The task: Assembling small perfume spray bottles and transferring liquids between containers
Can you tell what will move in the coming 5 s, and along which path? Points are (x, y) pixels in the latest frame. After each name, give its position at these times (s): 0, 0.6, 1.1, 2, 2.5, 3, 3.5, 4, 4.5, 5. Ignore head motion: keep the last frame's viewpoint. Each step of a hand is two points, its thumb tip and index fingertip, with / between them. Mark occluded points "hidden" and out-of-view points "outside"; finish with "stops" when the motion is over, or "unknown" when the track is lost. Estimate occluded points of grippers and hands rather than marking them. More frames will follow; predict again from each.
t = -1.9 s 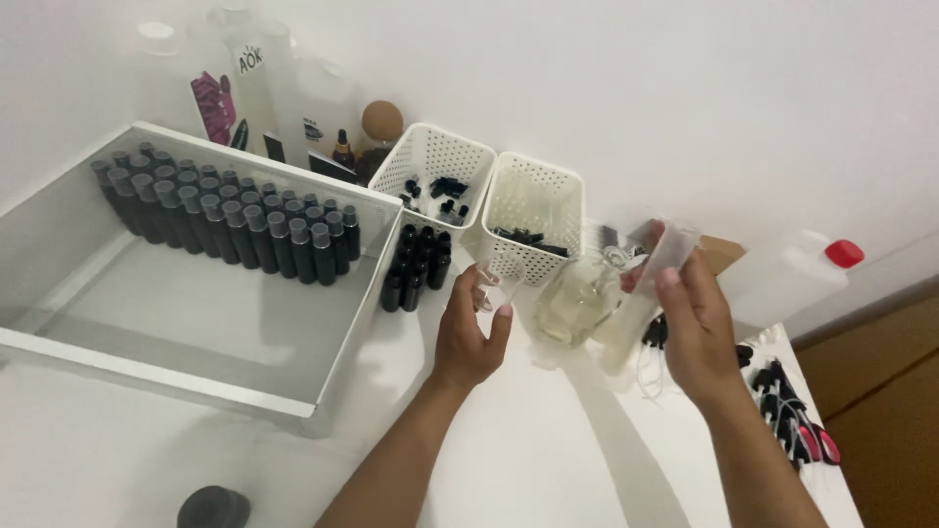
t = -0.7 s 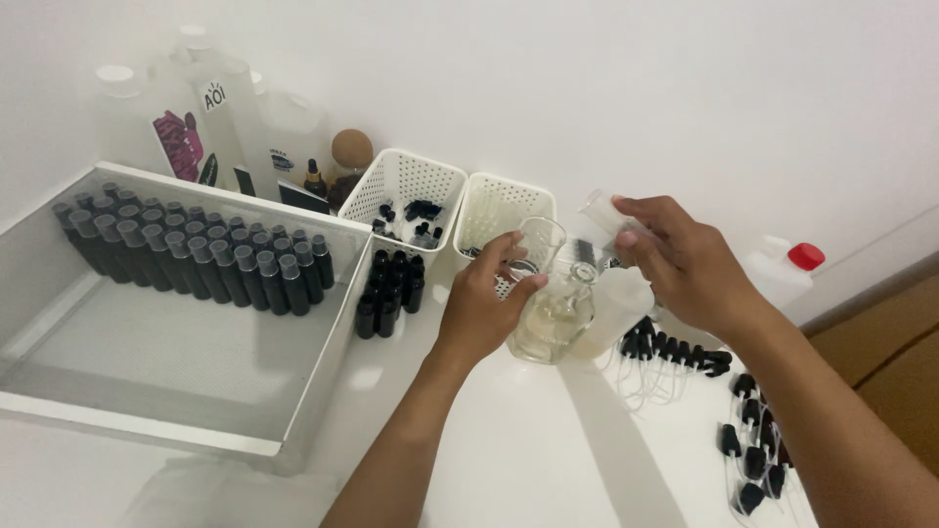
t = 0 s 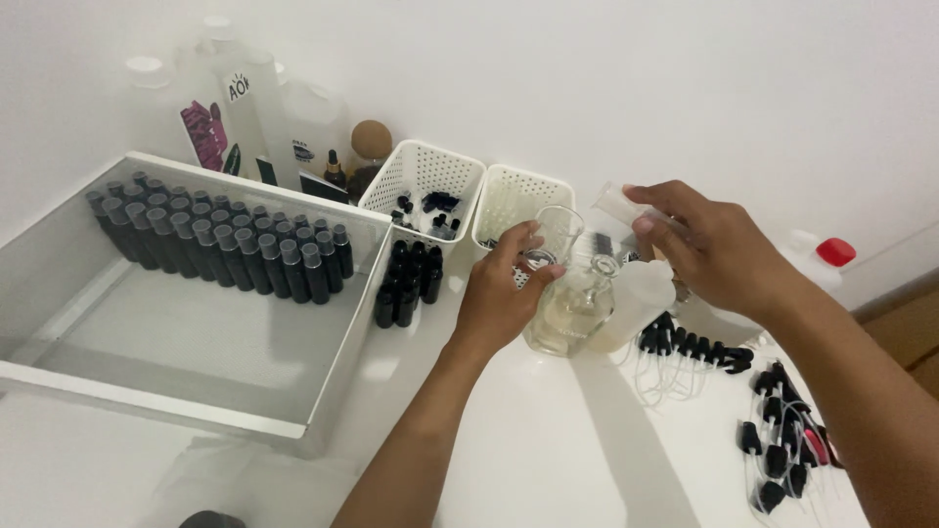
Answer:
translucent plastic measuring cylinder: (660, 235) (652, 234) (650, 235) (654, 230) (656, 228) (655, 226) (657, 224) (658, 220) (649, 219) (617, 230)
right hand: (646, 225)/(629, 197) (637, 227)/(620, 201) (636, 227)/(619, 201) (636, 224)/(618, 200) (637, 223)/(619, 198) (636, 221)/(619, 199) (638, 218)/(622, 194) (638, 215)/(623, 192) (632, 217)/(613, 195) (612, 234)/(590, 219)

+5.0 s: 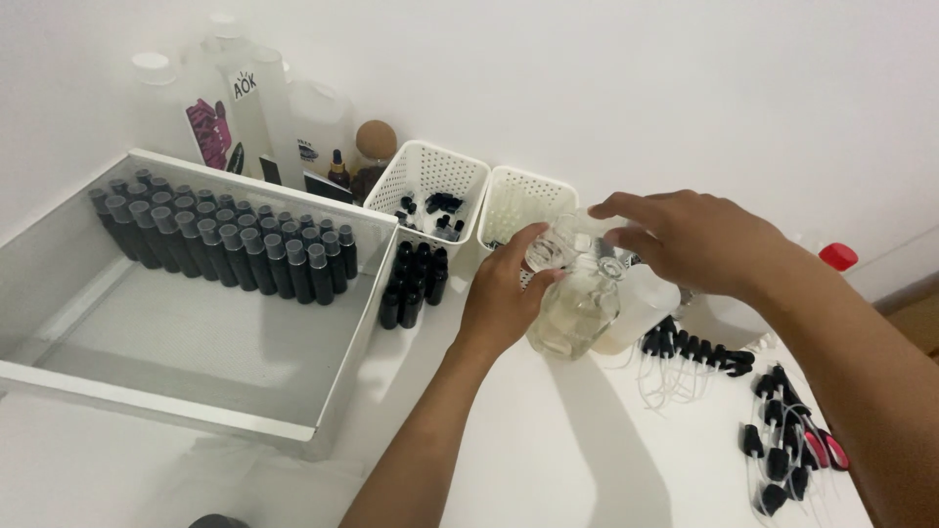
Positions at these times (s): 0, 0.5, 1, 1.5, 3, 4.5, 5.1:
translucent plastic measuring cylinder: (624, 233) (598, 248) (547, 264) (540, 273) stops
small clear glass beaker: (555, 243) (522, 222) (497, 213) (529, 224) (714, 269) (684, 263) (637, 229)
small black perfume bottle: hidden hidden hidden hidden hidden (549, 226) (521, 216)
left hand: (556, 274)/(547, 229) (537, 247)/(506, 210) (511, 241)/(485, 204) (542, 255)/(522, 214) (443, 216)/(441, 207) (558, 204)/(555, 200) (527, 228)/(521, 195)
right hand: (621, 237)/(599, 221) (580, 221)/(580, 189) (540, 261)/(560, 230) (559, 232)/(585, 197) (707, 282)/(722, 248) (687, 273)/(697, 237) (633, 249)/(651, 205)

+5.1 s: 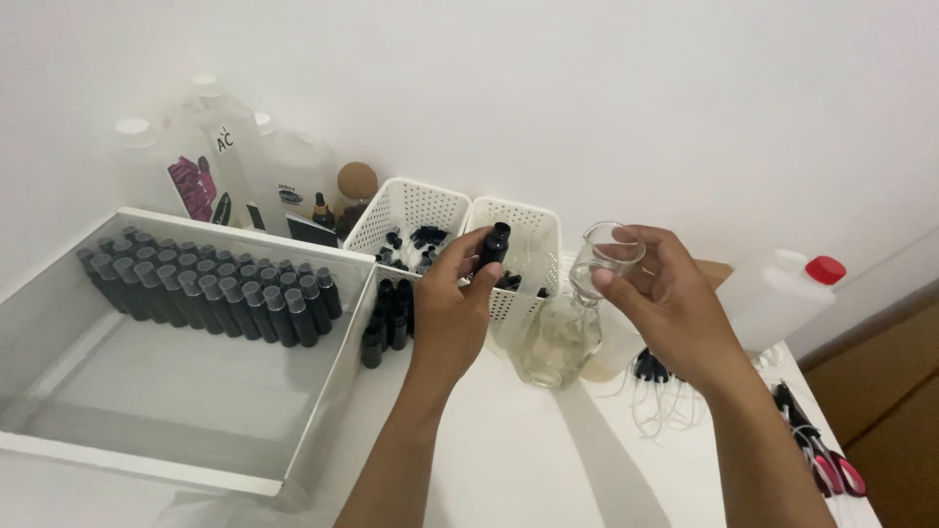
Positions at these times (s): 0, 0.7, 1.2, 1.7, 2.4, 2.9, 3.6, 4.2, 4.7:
small clear glass beaker: (606, 261) (566, 222) (549, 223) (535, 220) (526, 220) (526, 219) (522, 217) (516, 218) (513, 218)
small black perfume bottle: (490, 254) (503, 258) (507, 264) (502, 263) (494, 262) stops
left hand: (496, 265)/(489, 232) (507, 271)/(503, 235) (509, 272)/(509, 238) (504, 275)/(502, 242) (497, 272)/(496, 239) (498, 271)/(495, 240) stops
right hand: (602, 282)/(619, 235) (562, 247)/(572, 188) (559, 247)/(552, 195) (549, 240)/(537, 190) (540, 238)/(524, 191) (544, 240)/(527, 193) (540, 239)/(519, 192) (534, 237)/(509, 190) (532, 236)/(505, 192)

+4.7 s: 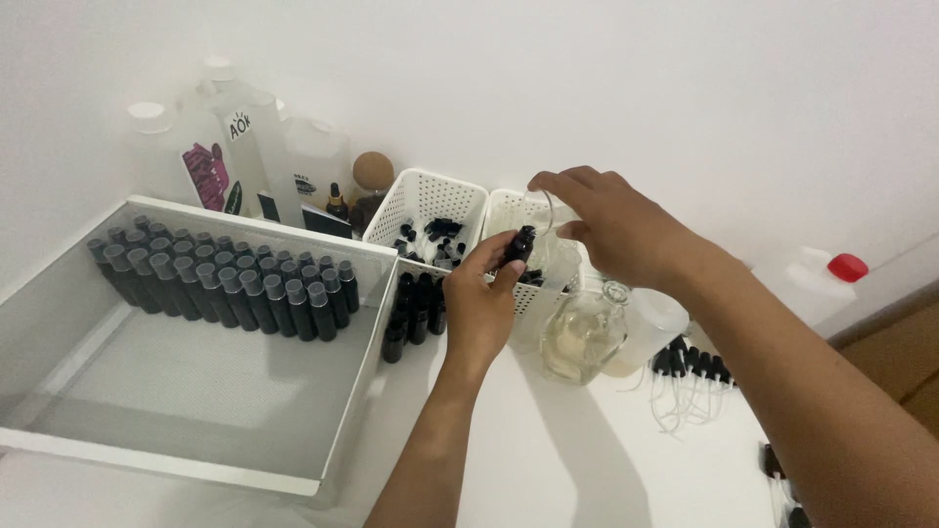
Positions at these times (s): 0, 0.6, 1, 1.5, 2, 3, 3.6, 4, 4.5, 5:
small clear glass beaker: (546, 211) (545, 214) (539, 213) (582, 158) (607, 436) (629, 443) stops
small black perfume bottle: (514, 254) (516, 255) (514, 256) (502, 244) (500, 242) (486, 243) (512, 250) (540, 264) (535, 274) (525, 273)
black spray pump with dip tube: hidden hidden hidden hidden hidden (792, 394) (726, 283) (650, 257) (585, 249) (559, 237)
left hand: (518, 263)/(514, 232) (518, 264)/(514, 236) (516, 263)/(514, 234) (503, 256)/(498, 227) (503, 257)/(492, 229) (488, 255)/(476, 227) (516, 264)/(515, 229) (548, 271)/(551, 242) (549, 278)/(562, 248) (548, 258)/(547, 239)
right hand: (565, 230)/(536, 185) (574, 232)/(532, 189) (571, 231)/(525, 194) (599, 191)/(593, 131) (611, 464)/(608, 414) (794, 405)/(785, 383) (710, 288)/(716, 265) (635, 271)/(624, 247) (572, 260)/(575, 256) (554, 244)/(554, 241)

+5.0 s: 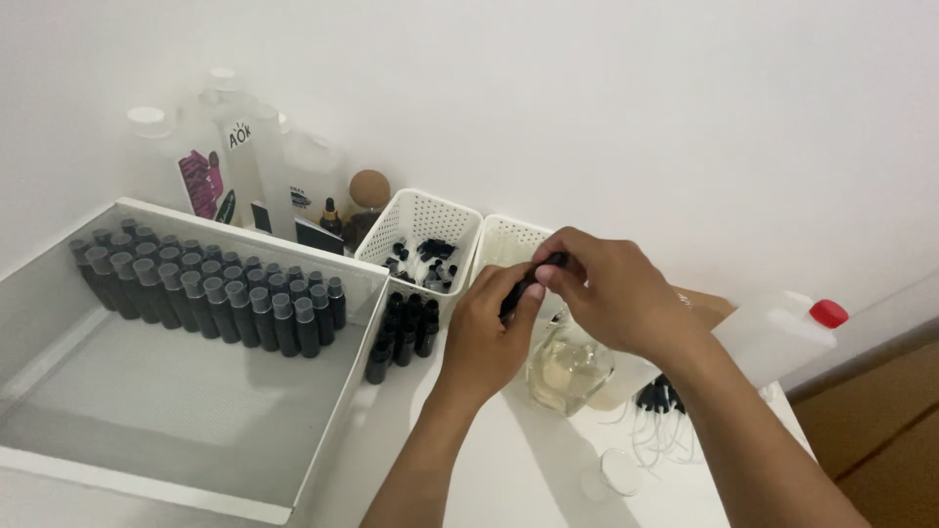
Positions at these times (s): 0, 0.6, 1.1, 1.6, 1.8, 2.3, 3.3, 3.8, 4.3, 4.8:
small black perfume bottle: (515, 298) (504, 293) (513, 283) (507, 300) (500, 298) (514, 279) (526, 270) (601, 296) (608, 281) (592, 290)
black spray pump with dip tube: (550, 264) (537, 261) (527, 254) (517, 250) (510, 242) (527, 241) (521, 230) (607, 245) (606, 231) (585, 242)
left hand: (538, 284)/(537, 265) (525, 279)/(524, 265) (507, 268)/(526, 277) (499, 262)/(518, 286) (494, 256)/(517, 292) (520, 285)/(523, 273) (544, 278)/(550, 252) (438, 243)/(438, 236) (403, 250)/(400, 236) (438, 223)/(444, 213)
right hand: (544, 271)/(544, 267) (520, 259)/(539, 265) (523, 257)/(515, 251) (506, 259)/(501, 258) (503, 245)/(487, 260) (513, 250)/(506, 248) (549, 291)/(517, 267) (605, 312)/(619, 302) (624, 306)/(610, 288) (614, 308)/(594, 288)

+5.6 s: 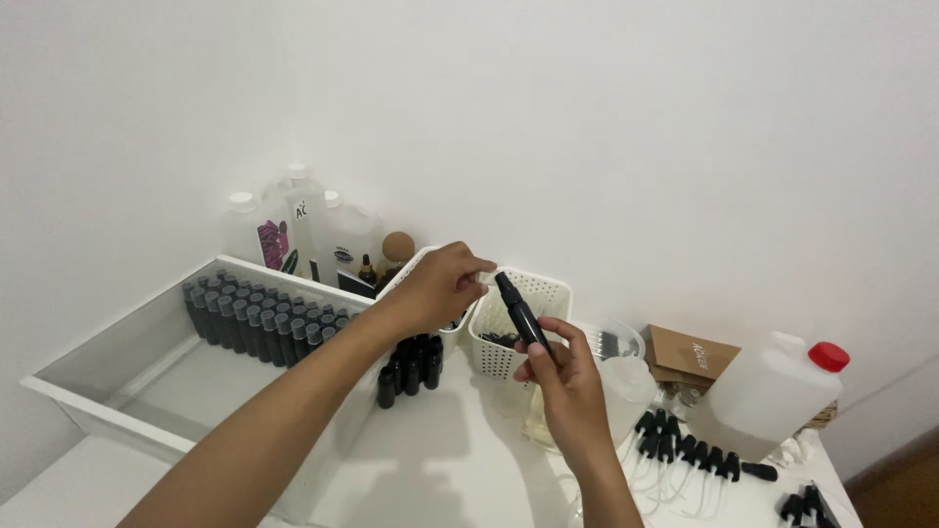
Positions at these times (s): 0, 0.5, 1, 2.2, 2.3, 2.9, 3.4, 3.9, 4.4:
translucent plastic measuring cylinder: (522, 359) (522, 359) (522, 359) (522, 359) (522, 359) (522, 359) (522, 359) (522, 359) (502, 384)
small black perfume bottle: (530, 329) (518, 331) (484, 331) (181, 335) (182, 330) stops
black spray pump with dip tube: (508, 289) (506, 295) (483, 303) hidden hidden hidden hidden hidden hidden
small clear spray cap: (483, 277) (498, 278) (478, 294) hidden hidden hidden (173, 304) stops
glass bottle of pale yellow perfume: (540, 419) (540, 419) (540, 419) (540, 419) (540, 419) (540, 419) (540, 419) (540, 419) (556, 401)
left hand: (484, 285)/(496, 269) (497, 270)/(514, 248) (478, 275)/(493, 295) (174, 324)/(172, 311) (176, 319)/(176, 310) (166, 319)/(164, 296) (452, 389)/(450, 376) (503, 405)/(508, 382) (490, 425)/(490, 406)
right hand: (535, 347)/(536, 323) (531, 345)/(526, 325) (505, 353)/(523, 344) (526, 349)/(526, 334) (528, 349)/(528, 334) (544, 347)/(543, 334) (646, 344)/(643, 350) (583, 400)/(611, 374) (537, 421)/(590, 377)

